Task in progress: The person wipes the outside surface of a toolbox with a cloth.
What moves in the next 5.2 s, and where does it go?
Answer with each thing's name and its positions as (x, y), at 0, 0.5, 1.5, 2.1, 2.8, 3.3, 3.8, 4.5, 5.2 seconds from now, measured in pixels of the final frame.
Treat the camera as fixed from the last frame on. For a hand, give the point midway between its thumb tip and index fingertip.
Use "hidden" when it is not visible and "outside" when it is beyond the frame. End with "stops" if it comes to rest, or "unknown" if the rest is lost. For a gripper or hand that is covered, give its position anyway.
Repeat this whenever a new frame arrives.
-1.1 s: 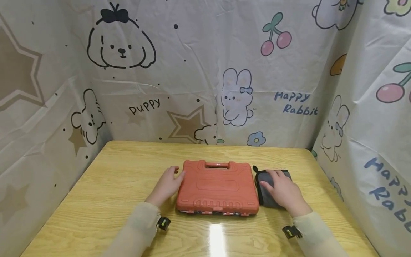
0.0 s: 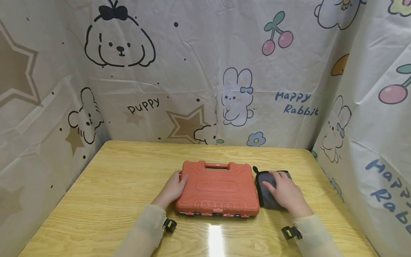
dark gray cloth with black trim: (277, 189) (277, 189) (278, 190) (278, 190) (281, 177) (278, 167) (261, 168) (243, 164) (244, 178)
right hand: (260, 175) (281, 175) (282, 187) (278, 185) (284, 166) (281, 157) (255, 162) (235, 167) (235, 187)

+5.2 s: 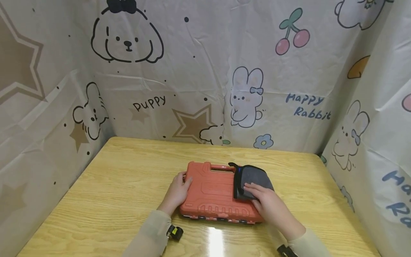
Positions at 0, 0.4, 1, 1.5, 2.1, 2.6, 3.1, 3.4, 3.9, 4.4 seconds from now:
dark gray cloth with black trim: (252, 183) (252, 195) (251, 202) (250, 192) (246, 176) (244, 171) (247, 184) (248, 193) (249, 201) (248, 202)
right hand: (241, 191) (240, 204) (240, 213) (240, 200) (237, 182) (234, 175) (236, 190) (236, 202) (236, 211) (235, 213)

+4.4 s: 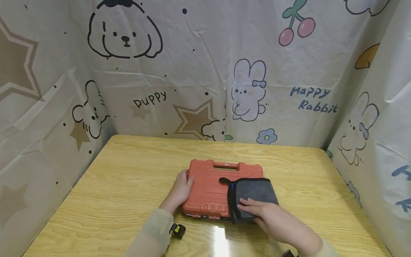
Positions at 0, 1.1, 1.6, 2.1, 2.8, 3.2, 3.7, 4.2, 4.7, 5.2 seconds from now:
dark gray cloth with black trim: (252, 199) (239, 177) (235, 193) (233, 202) (231, 197) (229, 188) (226, 177) (221, 170) (220, 174) (219, 187)
right hand: (238, 210) (226, 185) (222, 203) (220, 214) (218, 208) (217, 198) (215, 185) (209, 178) (207, 181) (206, 196)

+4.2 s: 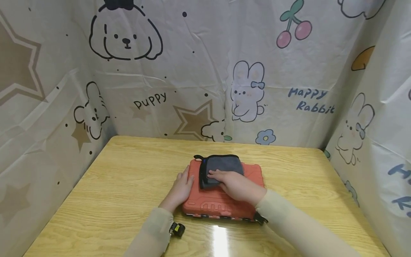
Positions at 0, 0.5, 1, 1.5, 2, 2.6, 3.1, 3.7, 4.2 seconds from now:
dark gray cloth with black trim: (220, 170) (219, 174) (219, 187) (217, 194) (217, 198) (216, 191) (215, 179) (212, 170) (208, 164)
right hand: (208, 178) (206, 181) (205, 196) (204, 204) (204, 208) (203, 199) (202, 187) (199, 176) (195, 168)

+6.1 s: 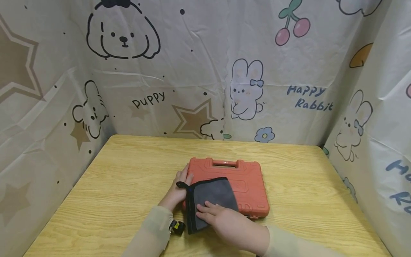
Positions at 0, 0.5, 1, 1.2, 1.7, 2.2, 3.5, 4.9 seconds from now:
dark gray cloth with black trim: (211, 203) (212, 208) (219, 182) (224, 162) (218, 140) (203, 153) (212, 154) (238, 156)
right hand: (199, 215) (203, 219) (214, 175) (222, 152) (214, 137) (200, 154) (212, 157) (235, 158)

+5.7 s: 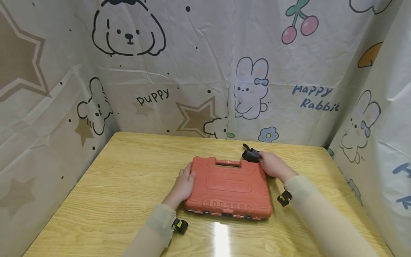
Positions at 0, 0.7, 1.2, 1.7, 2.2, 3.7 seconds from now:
dark gray cloth with black trim: (254, 156) (260, 158) (261, 160) (268, 171) (271, 181) (280, 218)
right hand: (252, 159) (255, 159) (256, 162) (260, 170) (263, 179) (267, 214)

